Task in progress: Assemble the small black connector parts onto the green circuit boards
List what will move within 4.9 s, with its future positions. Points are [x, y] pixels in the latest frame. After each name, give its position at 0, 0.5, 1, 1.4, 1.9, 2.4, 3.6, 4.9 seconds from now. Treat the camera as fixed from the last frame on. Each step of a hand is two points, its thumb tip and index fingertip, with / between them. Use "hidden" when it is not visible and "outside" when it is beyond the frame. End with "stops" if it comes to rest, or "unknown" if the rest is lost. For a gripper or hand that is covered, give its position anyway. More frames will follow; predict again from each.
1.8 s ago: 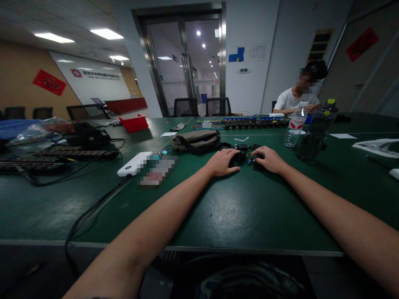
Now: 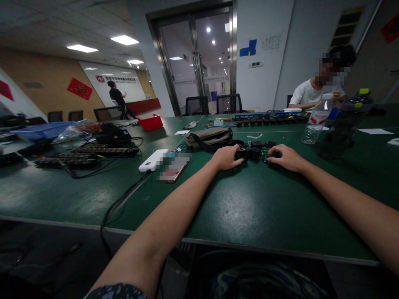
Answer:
bunch of black connector housings: [248, 153] [246, 151] [248, 151] [248, 150] [248, 151] [243, 152] [242, 162] [216, 151]
bunch of small green circuit boards: [266, 156] [269, 154] [270, 152] [271, 150] [271, 149] hidden [264, 148] [264, 148]
left hand: [243, 160]/[239, 153] [243, 160]/[240, 153] [240, 161]/[241, 152] [239, 161]/[242, 152] [241, 162]/[243, 153] [238, 161]/[238, 153] [241, 171]/[245, 158] [241, 159]/[242, 149]
right hand: [267, 159]/[267, 155] [269, 157]/[268, 153] [274, 155]/[271, 151] [275, 151]/[272, 151] [266, 150]/[264, 144] [261, 156]/[259, 153] [252, 167]/[242, 162] [257, 159]/[251, 157]

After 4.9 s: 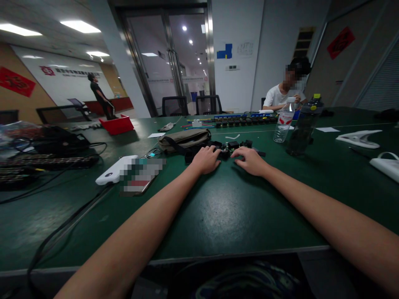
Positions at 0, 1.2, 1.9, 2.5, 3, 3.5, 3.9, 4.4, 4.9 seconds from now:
left hand: [220, 162]/[221, 152] [215, 160]/[211, 157] [213, 158]/[212, 152] [224, 157]/[222, 148] [228, 156]/[224, 156] [228, 163]/[226, 155] [220, 172]/[223, 166] [193, 170]/[197, 164] [190, 162]/[192, 151]
right hand: [236, 161]/[230, 159] [237, 163]/[229, 153] [239, 162]/[234, 155] [239, 161]/[235, 153] [241, 160]/[236, 153] [247, 154]/[246, 155] [255, 144]/[256, 145] [258, 142]/[259, 144] [250, 151]/[249, 147]

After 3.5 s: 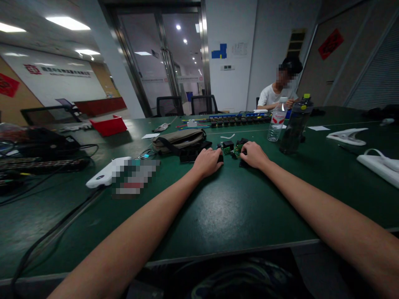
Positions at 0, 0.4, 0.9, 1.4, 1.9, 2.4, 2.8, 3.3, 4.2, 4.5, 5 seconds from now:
bunch of black connector housings: [190, 154] [190, 154] [196, 155] [194, 155] [197, 156] [200, 155] [201, 154] [201, 154] [204, 159] [206, 160] [196, 158]
left hand: [223, 163]/[221, 155] [214, 172]/[218, 166] [188, 171]/[192, 164] [185, 163]/[186, 151] [201, 160]/[199, 150] [200, 158]/[200, 150] [201, 158]/[201, 151] [202, 157]/[200, 151] [211, 162]/[211, 156] [214, 170]/[212, 157] [210, 169]/[208, 160]
right hand: [241, 154]/[241, 154] [249, 143]/[250, 144] [252, 142]/[253, 144] [245, 150]/[243, 147] [234, 154]/[224, 143] [233, 153]/[225, 147] [234, 151]/[228, 144] [227, 148]/[225, 142] [213, 168]/[209, 158] [212, 170]/[209, 157] [224, 157]/[221, 155]

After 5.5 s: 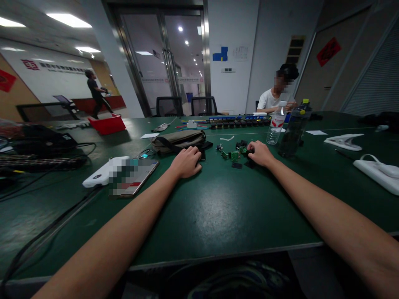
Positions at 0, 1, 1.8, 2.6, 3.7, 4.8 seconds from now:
bunch of black connector housings: [197, 154] [194, 158] [190, 157] [192, 156] [201, 162] [193, 158]
left hand: [200, 164]/[199, 162] [213, 168]/[210, 164] [206, 163]/[204, 161] [200, 162]/[199, 160] [204, 160]/[207, 155] [204, 157]/[201, 153]
right hand: [250, 154]/[247, 151] [237, 149]/[234, 148] [243, 145]/[244, 147] [243, 143]/[241, 140] [216, 171]/[206, 162] [213, 173]/[201, 171]

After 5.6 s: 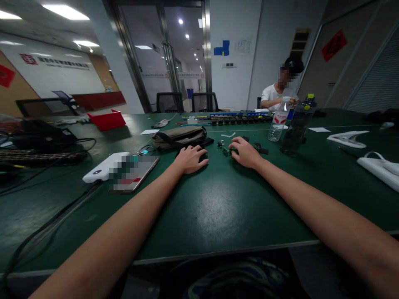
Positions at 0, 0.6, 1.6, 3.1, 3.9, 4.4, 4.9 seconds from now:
bunch of black connector housings: [197, 155] [195, 155] [187, 154] stops
left hand: [209, 161]/[207, 153] [205, 161]/[204, 151] [223, 157]/[223, 156] [224, 156]/[222, 151] [226, 158]/[227, 147] [226, 159]/[227, 152] [226, 159]/[227, 152]
right hand: [232, 152]/[227, 150] [234, 154]/[230, 150] [236, 153]/[234, 151] [225, 152]/[219, 145] [235, 151]/[224, 148] [252, 148]/[248, 144] [249, 149]/[247, 142]

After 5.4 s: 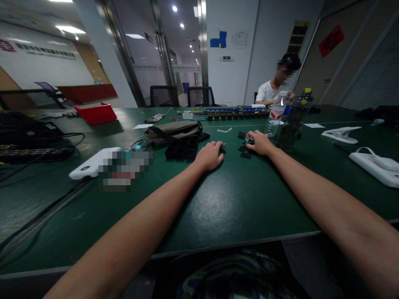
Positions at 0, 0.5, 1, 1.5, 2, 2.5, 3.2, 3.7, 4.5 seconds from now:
flat black square cover: [241, 135] [241, 135] [241, 135] [241, 135] [241, 135] [241, 135] [247, 135] [263, 137] hidden
left hand: [222, 155]/[223, 147] [222, 154]/[221, 147] [219, 152]/[217, 143] [231, 158]/[225, 141] [231, 157]/[224, 140] [228, 150]/[220, 142] [228, 150]/[222, 141] stops
right hand: [247, 145]/[247, 140] [230, 143]/[231, 140] [237, 133]/[233, 132] [239, 151]/[232, 146] [229, 150]/[222, 144] [246, 136]/[250, 128] [244, 137]/[243, 138] [261, 141]/[258, 137] [250, 148]/[247, 146]

